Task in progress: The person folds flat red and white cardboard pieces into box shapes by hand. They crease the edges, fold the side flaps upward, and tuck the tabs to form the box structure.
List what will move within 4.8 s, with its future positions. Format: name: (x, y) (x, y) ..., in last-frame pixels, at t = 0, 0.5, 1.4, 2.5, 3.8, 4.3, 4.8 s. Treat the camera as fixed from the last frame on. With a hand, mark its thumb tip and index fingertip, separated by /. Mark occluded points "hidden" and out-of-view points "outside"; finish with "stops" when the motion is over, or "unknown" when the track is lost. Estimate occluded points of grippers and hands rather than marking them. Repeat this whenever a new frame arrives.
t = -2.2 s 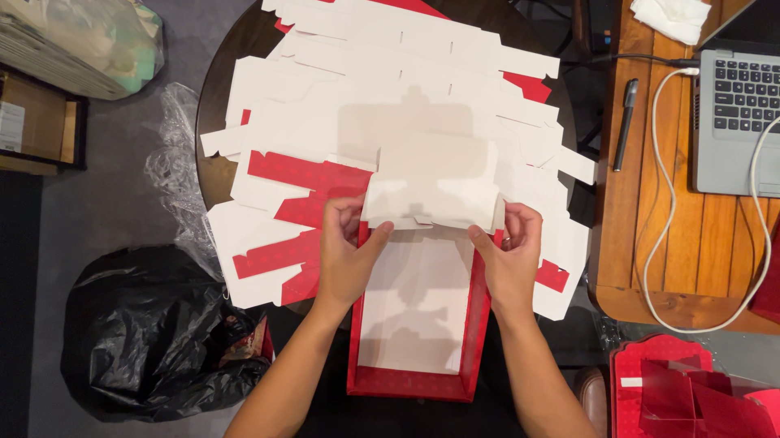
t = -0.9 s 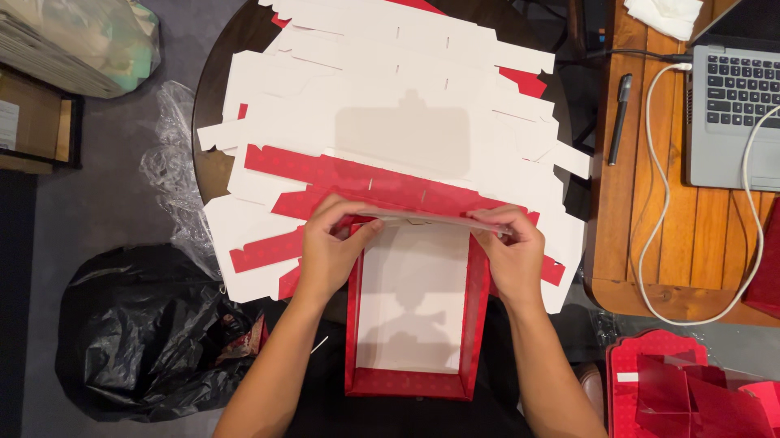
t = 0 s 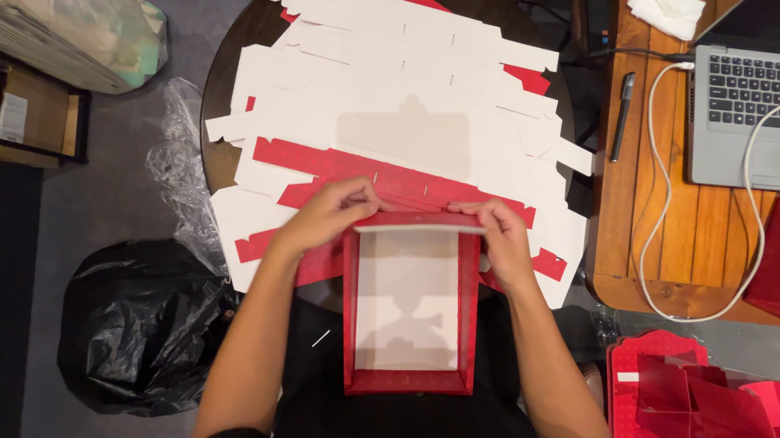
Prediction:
left hand: (371, 205)/(369, 207) (399, 241)/(410, 206) (406, 217)/(398, 203) (394, 258)/(399, 209) (372, 214)/(376, 189) (389, 206)/(378, 194) (355, 224)/(372, 203)
right hand: (479, 209)/(462, 213) (464, 221)/(448, 207) (418, 248)/(411, 216) (447, 227)/(456, 207) (457, 224)/(441, 193) (442, 207)/(443, 197) (448, 217)/(447, 204)

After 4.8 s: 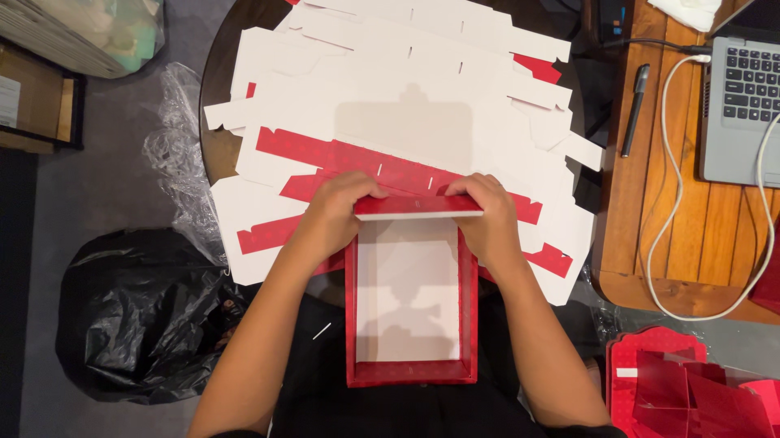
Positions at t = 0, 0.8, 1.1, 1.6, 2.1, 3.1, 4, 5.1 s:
left hand: (358, 215)/(376, 195) (364, 217)/(377, 206) (361, 229)/(380, 204) (387, 213)/(377, 206) (391, 216)/(380, 198) (398, 212)/(389, 197) (367, 205)/(378, 197) (405, 206)/(399, 191)
right hand: (453, 210)/(453, 197) (480, 231)/(451, 201) (450, 258)/(450, 207) (450, 219)/(454, 209) (446, 225)/(447, 195) (438, 214)/(441, 201) (451, 202)/(446, 199) (456, 201)/(446, 192)

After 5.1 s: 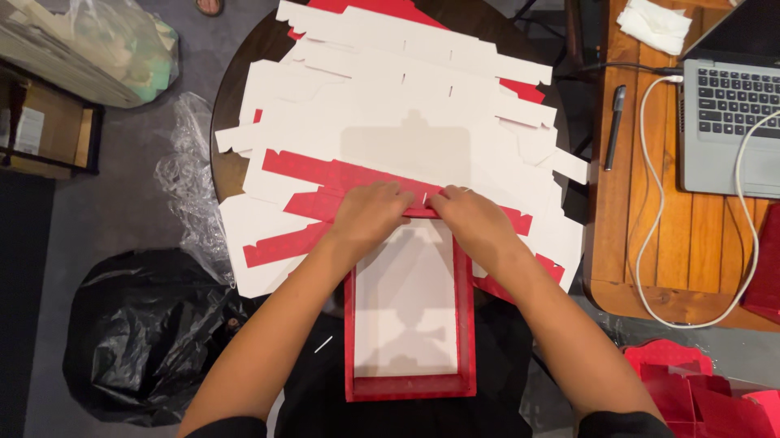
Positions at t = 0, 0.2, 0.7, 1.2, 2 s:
right hand: (452, 216)/(442, 208) (455, 218)/(450, 216) (455, 220)/(449, 212) (451, 234)/(460, 207) (414, 267)/(420, 232)

